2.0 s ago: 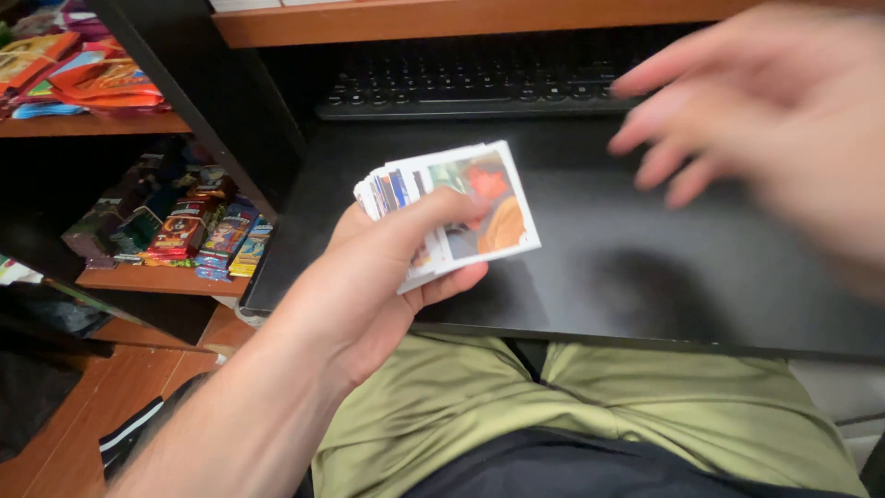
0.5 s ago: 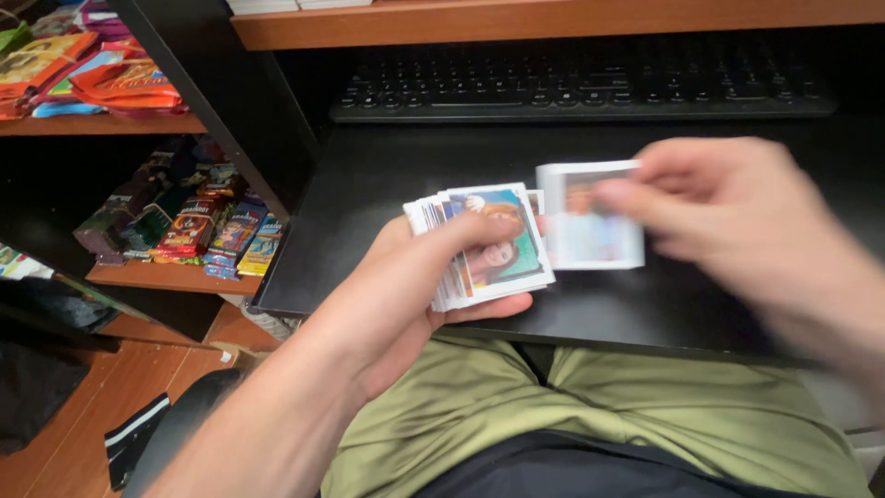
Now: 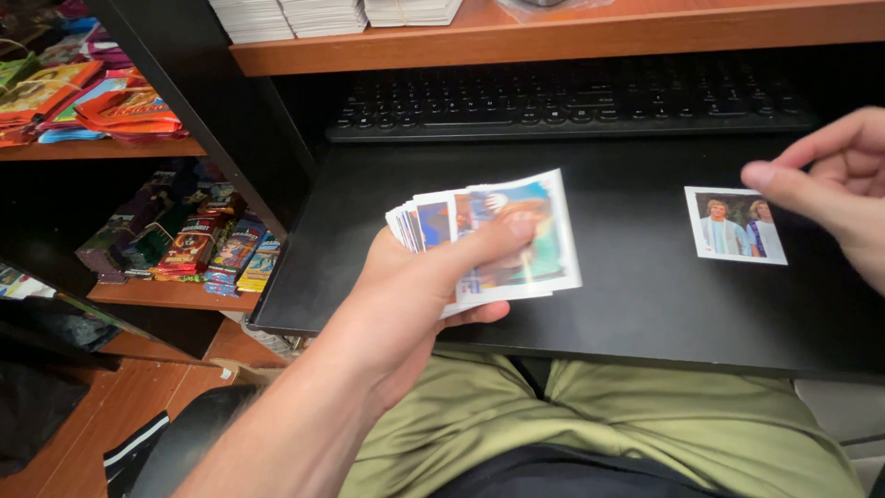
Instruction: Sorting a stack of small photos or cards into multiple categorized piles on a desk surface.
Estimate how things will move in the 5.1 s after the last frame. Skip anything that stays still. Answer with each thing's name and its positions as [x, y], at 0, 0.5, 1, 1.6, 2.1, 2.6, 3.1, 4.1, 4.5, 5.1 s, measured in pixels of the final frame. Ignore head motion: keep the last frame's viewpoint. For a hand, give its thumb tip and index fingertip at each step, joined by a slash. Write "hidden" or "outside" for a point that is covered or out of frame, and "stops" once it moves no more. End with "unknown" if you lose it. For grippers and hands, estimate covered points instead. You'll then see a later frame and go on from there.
stack of photo cards: [467, 246] [460, 257] [416, 231] [475, 238] [526, 253] [614, 276] [441, 300] [494, 340] [469, 333] [486, 267]
teal photo card of two women: [523, 235] [771, 133] [734, 215] [735, 220] [736, 228] [736, 228] [679, 272] [509, 191] stops
photo card of people in blue outdoors: hidden [484, 258] [446, 231] [551, 225] [840, 207] [840, 209] [839, 214] [793, 222] [784, 223] [621, 193]
dark orange and blue photo card: hidden hidden hidden [464, 231] [550, 252] [645, 280] [465, 303] [513, 346] [491, 336] [509, 266]
left hand: [530, 225]/[529, 216] [516, 259]/[503, 251] [481, 220]/[486, 207] [547, 214]/[550, 197] [573, 234]/[583, 215] [662, 281]/[679, 257] [484, 301]/[497, 258] [533, 356]/[547, 330] [507, 339]/[519, 320] [529, 258]/[540, 234]
right hand: [748, 170]/[783, 163] [778, 143]/[759, 142] [727, 192]/[731, 166] [626, 218]/[624, 220] [850, 169]/[837, 143] unknown

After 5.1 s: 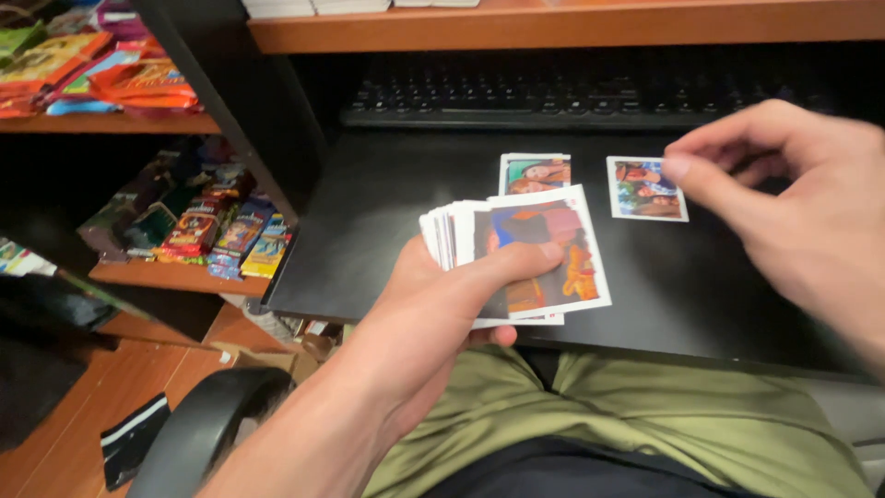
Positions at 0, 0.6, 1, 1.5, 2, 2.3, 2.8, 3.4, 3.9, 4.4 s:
stack of photo cards: [512, 256] [465, 249] [456, 225] [475, 227] [481, 232] [474, 240] [469, 238] [446, 226] [441, 225] [430, 228]
dark orange and blue photo card: [548, 253] [605, 140] [537, 159] [539, 162] [539, 162] [539, 162] [539, 162] hidden hidden hidden
photo card of pair in black and purple: hidden [494, 244] [488, 220] [514, 213] [561, 228] [648, 260] [650, 276] stops
pale photo card of standing people: hidden hidden hidden hidden [484, 219] [501, 227] [526, 229] [542, 185] [542, 185] hidden
dark portrait photo card: hidden hidden hidden hidden hidden hidden hidden [489, 197] [546, 129] hidden
card with white and turquoise back: hidden hidden hidden hidden hidden hidden hidden hidden [451, 209] [472, 191]
left hand: [559, 248]/[566, 225] [507, 223]/[508, 222] [497, 203]/[499, 199] [512, 215]/[519, 204] [543, 225]/[543, 214] [514, 223]/[531, 217] [529, 228]/[534, 214] [501, 190]/[501, 186] [475, 204]/[484, 192] [489, 194]/[487, 191]
right hand: [667, 160]/[673, 151] [615, 123]/[611, 101] [539, 153]/[549, 124] [625, 184]/[625, 188] [538, 213]/[549, 224] [638, 240]/[634, 227] [522, 205]/[538, 227] [510, 142]/[529, 180] [554, 117]/[571, 109] [486, 255]/[479, 229]

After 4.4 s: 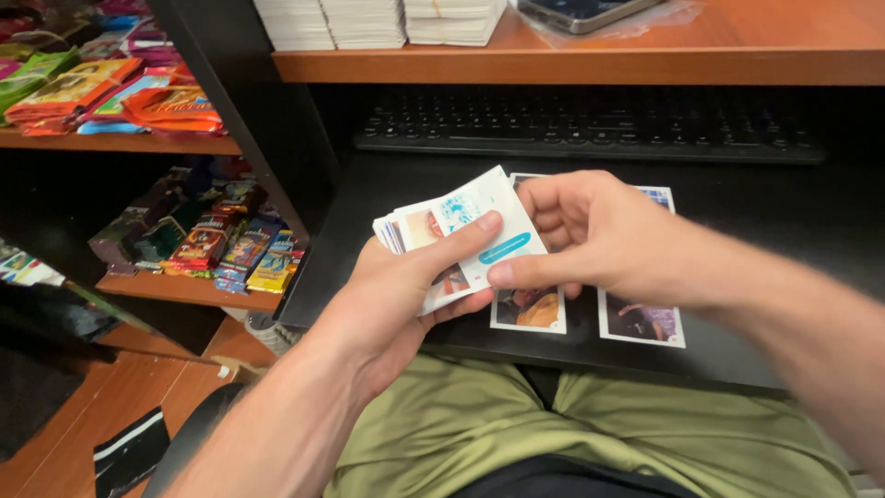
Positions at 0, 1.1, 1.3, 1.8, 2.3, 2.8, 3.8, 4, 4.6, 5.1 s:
stack of photo cards: [440, 253] [493, 260] [506, 276] [495, 272] [491, 275] [466, 262] [463, 264] [455, 256] [463, 259] [479, 252]
card with white and turquoise back: [487, 230] [647, 205] [647, 205] [647, 205] [647, 205] [647, 205] [647, 205] [647, 205] [647, 205] hidden
photo card of person in dark outfit: hidden [538, 252] [605, 251] [644, 303] hidden hidden hidden hidden hidden hidden
photo card of pair at beach: hidden hidden [534, 271] [543, 263] [649, 299] stops
gray and peach photo card: hidden hidden hidden hidden [512, 273] [570, 235] [535, 294] stops
photo card of gray wall: hidden hidden hidden hidden hidden [488, 256] [565, 183] [534, 201] stops
blue and yellow scene photo card: hidden hidden hidden hidden hidden hidden [479, 256] [473, 251] [641, 154] [654, 193]
yellow, red and blue photo card: hidden hidden hidden hidden hidden hidden hidden hidden [482, 251] [503, 244]
left hand: [496, 224]/[494, 220] [548, 255]/[542, 230] [561, 264]/[565, 256] [551, 254]/[561, 238] [532, 261]/[541, 250] [505, 256]/[529, 227] [504, 250]/[524, 232] [500, 241]/[508, 234] [497, 239]/[517, 227] [514, 247]/[521, 238]
right hand: [492, 280]/[486, 256] [612, 177]/[593, 183] [607, 228]/[625, 244] [623, 239]/[622, 230] [643, 282]/[647, 261] [577, 217]/[578, 200] [568, 168]/[563, 150] [529, 193]/[528, 176] [641, 165]/[645, 160] [654, 184]/[669, 157]

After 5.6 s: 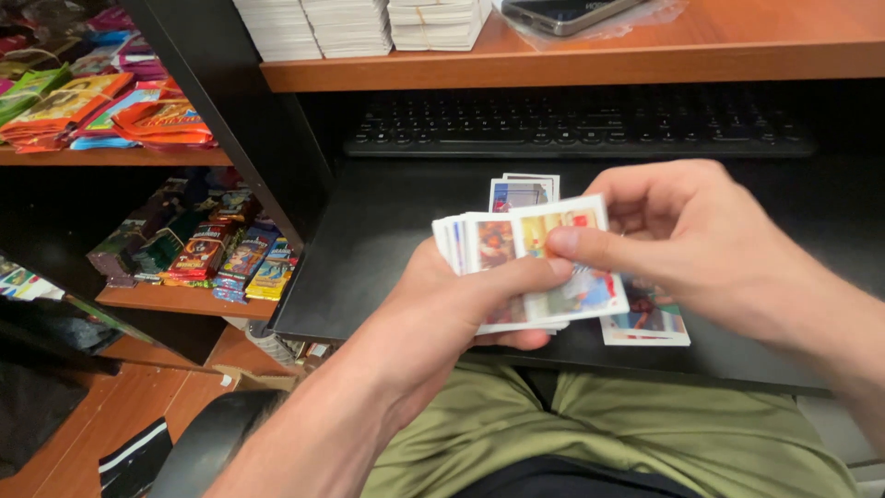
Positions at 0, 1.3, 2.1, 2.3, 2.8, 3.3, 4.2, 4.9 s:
stack of photo cards: [498, 271] [756, 307] [499, 271] [516, 283] [498, 286] [427, 259] [431, 259] [413, 256]
yellow, red and blue photo card: [570, 260] hidden [650, 326] [650, 326] hidden hidden hidden hidden
warm-toned group photo card: hidden hidden [582, 265] [660, 263] [633, 308] stops
photo card of two smiling women: hidden hidden hidden [538, 279] [555, 285] [577, 241] [515, 300] [515, 300]
green photo card: hidden hidden hidden hidden hidden [443, 253] [577, 154] hidden
yellow and lavender photo card: hidden hidden hidden hidden hidden hidden [445, 257] [462, 229]
left hand: [569, 271]/[575, 239] [711, 224]/[709, 253] [583, 255]/[592, 239] [548, 280]/[548, 281] [560, 283]/[569, 259] [454, 247]/[474, 231] [462, 244]/[476, 233] [472, 228]/[471, 220]
right hand: [552, 241]/[564, 259] [683, 172]/[635, 208] [584, 237]/[579, 261] [653, 241]/[660, 241] [621, 224]/[618, 238] [574, 227]/[578, 201] [597, 167]/[605, 154] [478, 250]/[505, 240]

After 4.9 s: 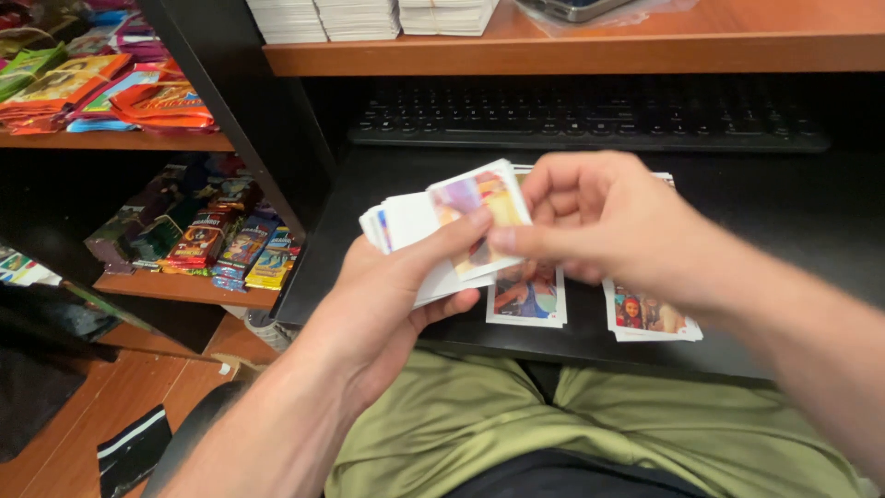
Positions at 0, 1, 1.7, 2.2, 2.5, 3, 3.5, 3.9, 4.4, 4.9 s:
stack of photo cards: [426, 246] [476, 243] [481, 248] [481, 247] [485, 260] [490, 262] [508, 259] [483, 256] [465, 241] [475, 256]
yellow and lavender photo card: [483, 219] hidden hidden [661, 202] [661, 202] [661, 202] [661, 202] [661, 202] hidden hidden
photo card of four faces: hidden [582, 214] [558, 236] [649, 253] [652, 288] hidden hidden hidden hidden hidden
photo card of performers in pink: hidden [500, 234] [492, 246] [509, 240] [556, 254] [658, 285] stops
photo card of person in hat: hidden hidden hidden hidden hidden hidden hidden [552, 231] [541, 261] [547, 285]
dark green group photo card: hidden hidden hidden hidden hidden hidden hidden hidden [499, 230] [583, 184]
left hand: [488, 218]/[485, 210] [530, 233]/[532, 221] [537, 230]/[539, 215] [502, 223]/[519, 226] [543, 245]/[538, 229] [542, 240]/[551, 227] [545, 229]/[574, 214] [534, 228]/[547, 214] [505, 220]/[513, 211] [499, 232]/[536, 230]
right hand: [491, 242]/[519, 232] [590, 213]/[617, 242] [583, 196]/[575, 196] [658, 237]/[656, 193] [655, 210]/[666, 204] [651, 268]/[656, 222] [577, 250]/[585, 255] [630, 187]/[627, 159] [551, 237]/[542, 217] [574, 214]/[595, 205]

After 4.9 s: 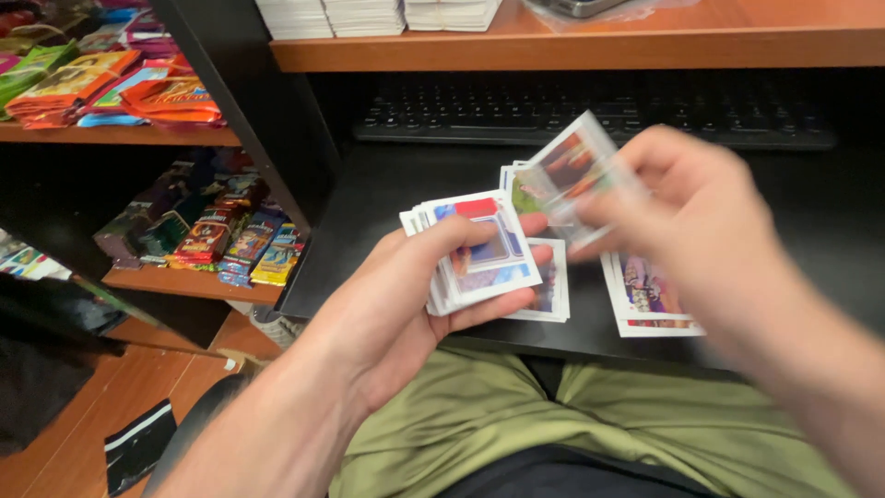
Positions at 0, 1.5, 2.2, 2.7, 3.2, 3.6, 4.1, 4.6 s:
stack of photo cards: [473, 252] [486, 250] [516, 267] [518, 278] [511, 272] [467, 249] stops
dark green group photo card: [581, 180] [534, 188] [534, 188] [534, 188] [534, 188] [534, 188] hidden hidden
blue and red photo card: [481, 246] [652, 198] [649, 181] [649, 181] [649, 181] [649, 181] [649, 181] hidden
photo card of person in checked shirt: hidden [502, 246] [655, 283] [664, 310] hidden hidden hidden hidden
photo card of dancers on dark stage: hidden hidden [552, 259] [647, 235] [656, 295] stops
white and red photo card: hidden hidden hidden [541, 274] [568, 270] [573, 251] [535, 290] [535, 290]
black and orange photo card: hidden hidden hidden hidden hidden [484, 246] [510, 230] [538, 178]
left hand: [497, 227]/[535, 226] [521, 234]/[524, 229] [554, 250]/[568, 235] [561, 263]/[584, 244] [578, 261]/[581, 236] [505, 238]/[522, 221] [523, 223]/[531, 217] [507, 233]/[521, 216]
right hand: [573, 210]/[594, 201] [644, 186]/[656, 168] [648, 259]/[639, 234] [645, 222]/[645, 207] [601, 231]/[592, 244] [566, 231]/[565, 211] [522, 251]/[541, 253] [535, 174]/[541, 147]

